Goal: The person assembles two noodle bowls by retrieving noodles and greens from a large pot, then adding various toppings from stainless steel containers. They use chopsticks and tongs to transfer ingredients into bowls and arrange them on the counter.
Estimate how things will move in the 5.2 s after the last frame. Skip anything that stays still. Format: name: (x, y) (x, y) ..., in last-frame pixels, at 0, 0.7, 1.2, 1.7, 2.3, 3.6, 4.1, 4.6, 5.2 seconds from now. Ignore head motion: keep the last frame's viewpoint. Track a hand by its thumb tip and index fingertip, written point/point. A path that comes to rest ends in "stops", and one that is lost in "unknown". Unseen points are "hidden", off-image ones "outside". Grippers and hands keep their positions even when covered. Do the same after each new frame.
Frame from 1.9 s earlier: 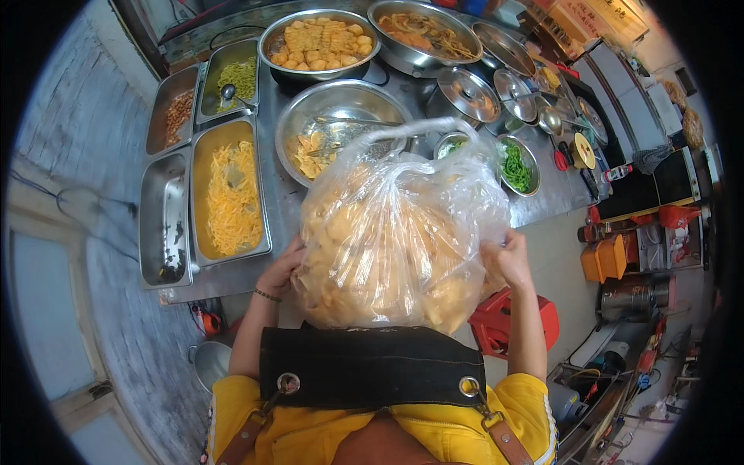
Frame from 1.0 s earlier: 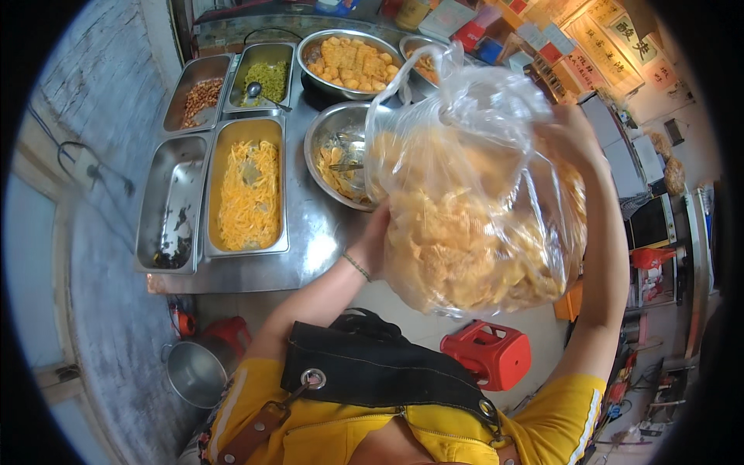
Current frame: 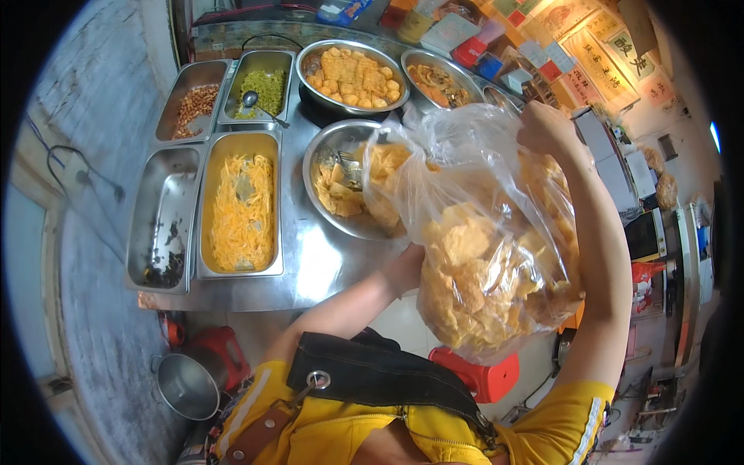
clear plastic bag of fried tofu skins: (488, 232) (491, 246) (487, 246) (424, 284) (407, 282) (408, 282) (407, 283) (408, 279) (451, 272)
left hand: (442, 226)/(463, 230) (438, 227)/(456, 229) (429, 235)/(443, 235) (399, 261)/(407, 256) (365, 257)/(370, 241) (366, 212)/(369, 199) (354, 194)/(360, 194) (357, 204)/(355, 214) (412, 199)/(412, 171)
right hand: (537, 129)/(540, 128) (566, 140)/(571, 140) (582, 156)/(584, 162) (504, 309)/(503, 300) (452, 231)/(458, 214) (466, 212)/(452, 212) (475, 213)/(458, 213) (469, 218)/(456, 222) (531, 247)/(508, 240)

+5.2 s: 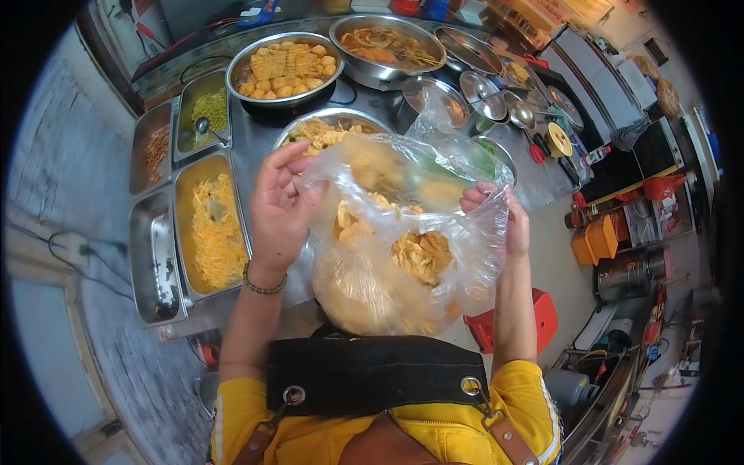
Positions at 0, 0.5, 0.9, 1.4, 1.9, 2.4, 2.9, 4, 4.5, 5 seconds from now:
clear plastic bag of fried tofu skins: (401, 244) (495, 306) (488, 346) (444, 407) outside outside (451, 455) (460, 459) outside (455, 461)
left hand: (315, 181)/(307, 152) (449, 386)/(434, 337) (486, 375)/(472, 351) (449, 443)/(447, 438) outside outside outside outside/(430, 461) outside outside
right hand: (510, 189)/(480, 187) (558, 228)/(542, 235) (532, 289)/(516, 318) (457, 349)/(445, 345) (427, 460)/(406, 461) outside outside (423, 462)/outside outside (460, 426)/(464, 408)

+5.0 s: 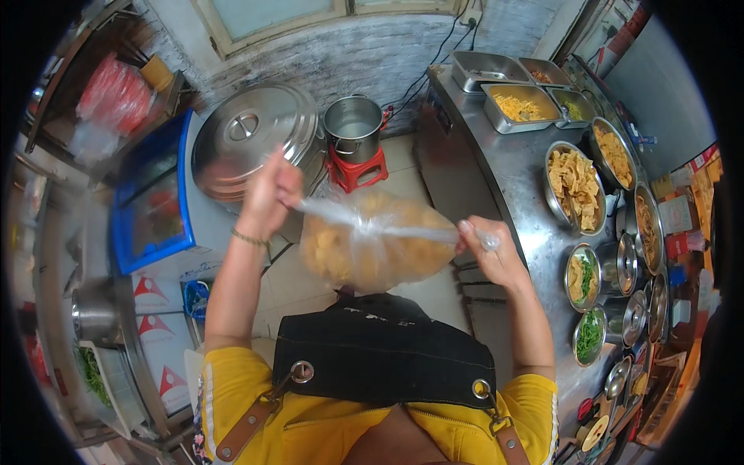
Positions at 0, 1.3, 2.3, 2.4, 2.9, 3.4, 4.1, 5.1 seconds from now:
clear plastic bag of fried tofu skins: (374, 242) (291, 270) (155, 320) (150, 312) (114, 273) (76, 284) hidden hidden
left hand: (276, 151)/(276, 180) (271, 275)/(266, 262) (133, 285)/(133, 277) (129, 279)/(129, 274) (91, 264)/(93, 266) (35, 251)/(30, 248) unknown
right hand: (463, 224)/(465, 246) (262, 246)/(261, 247) (130, 273)/(121, 268) (127, 269)/(119, 264) (105, 232)/(107, 224) (53, 242)/(51, 243) unknown

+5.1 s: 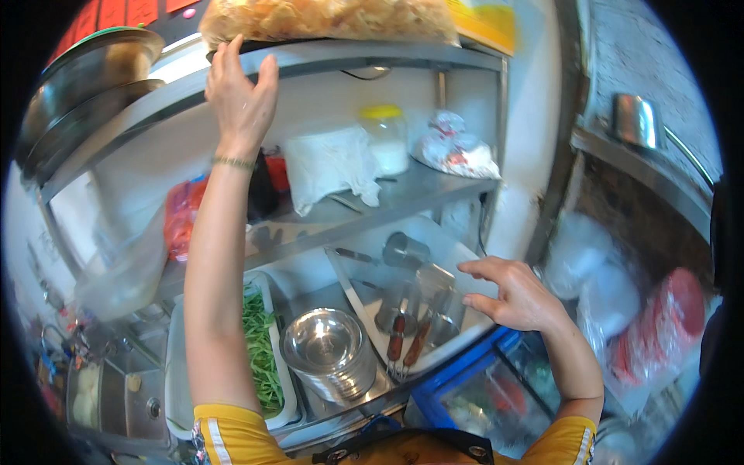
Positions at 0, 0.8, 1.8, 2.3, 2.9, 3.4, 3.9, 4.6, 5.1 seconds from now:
left hand: (265, 55)/(235, 34) (487, 429)/(487, 417) unknown
right hand: (471, 303)/(467, 270) outside unknown

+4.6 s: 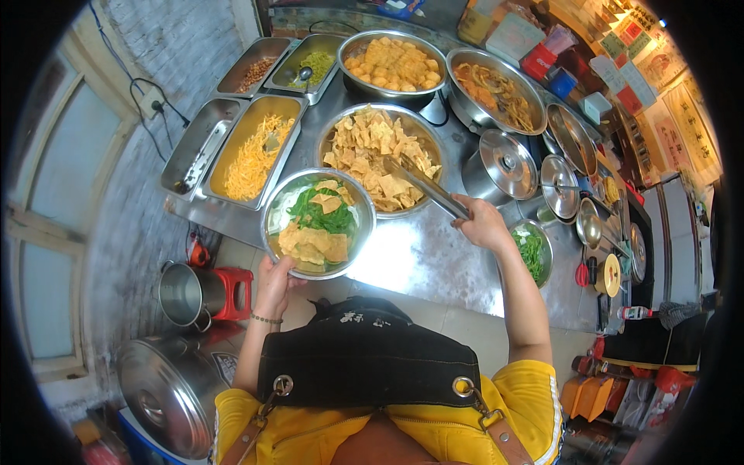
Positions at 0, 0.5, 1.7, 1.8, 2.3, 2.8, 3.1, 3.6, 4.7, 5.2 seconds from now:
steel bowl of noodles, greens and tofu skins: (319, 223) (322, 213) (329, 204) (328, 205) (326, 205) (332, 203) (332, 200) (333, 199) (341, 196) (351, 200)
steel serving tongs: (428, 187) (426, 187) (428, 189) (425, 188) (445, 180) (440, 184) (429, 186) (447, 183) (439, 175) (417, 183)
clump of fried tofu skin pieces: hidden hidden hidden hidden hidden hidden hidden (411, 165) (372, 164) (351, 189)
left hand: (292, 259)/(294, 245) (296, 249)/(295, 235) (303, 238)/(302, 228) (303, 239)/(302, 228) (301, 238)/(300, 228) (305, 235)/(304, 227) (306, 234)/(305, 225) (308, 234)/(305, 226) (316, 229)/(314, 220) (323, 238)/(320, 228)
right hand: (459, 225)/(459, 197) (459, 225)/(457, 197) (463, 229)/(463, 199) (460, 228)/(460, 198) (476, 223)/(476, 193) (474, 221)/(468, 193) (467, 224)/(465, 194) (476, 223)/(475, 197) (482, 227)/(478, 194) (471, 237)/(459, 204)

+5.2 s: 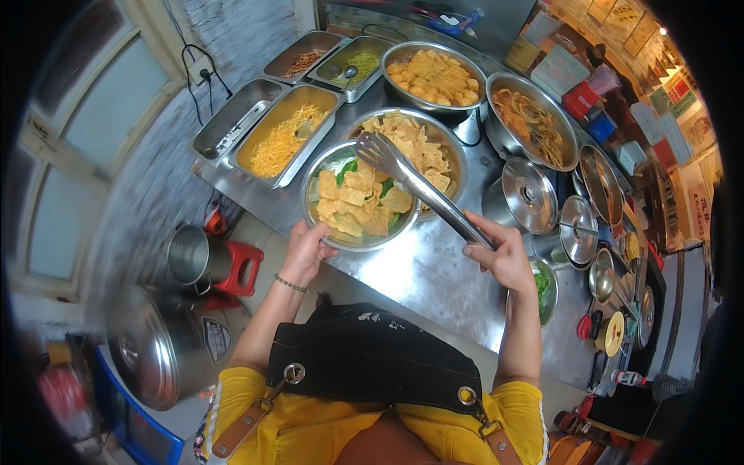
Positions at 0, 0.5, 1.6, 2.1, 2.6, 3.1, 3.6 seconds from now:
steel bowl of noodles, greens and tofu skins: (360, 195) (331, 192) (303, 145) (260, 154) (242, 152) (212, 155) (192, 184)
steel serving tongs: (427, 191) (406, 185) (425, 171) (371, 228) (357, 226) (355, 170) (275, 148)
clump of fried tofu skin pieces: (365, 186) (333, 185) (309, 138) (262, 145) (244, 143) (213, 145) (192, 175)
single piece of fried tofu skin: (396, 201) (386, 210) hidden (336, 191) (325, 192) (324, 135) hidden
left hand: (328, 226)/(328, 218) (300, 223)/(302, 211) (272, 167)/(278, 159) (233, 182)/(235, 175) (216, 181)/(216, 178) (192, 186)/(193, 182) (178, 214)/(179, 212)
right hand: (469, 255)/(465, 219) (452, 244)/(453, 206) (463, 238)/(464, 196) (399, 270)/(402, 235) (381, 270)/(381, 239) (378, 222)/(384, 184) (304, 149)/(311, 141)

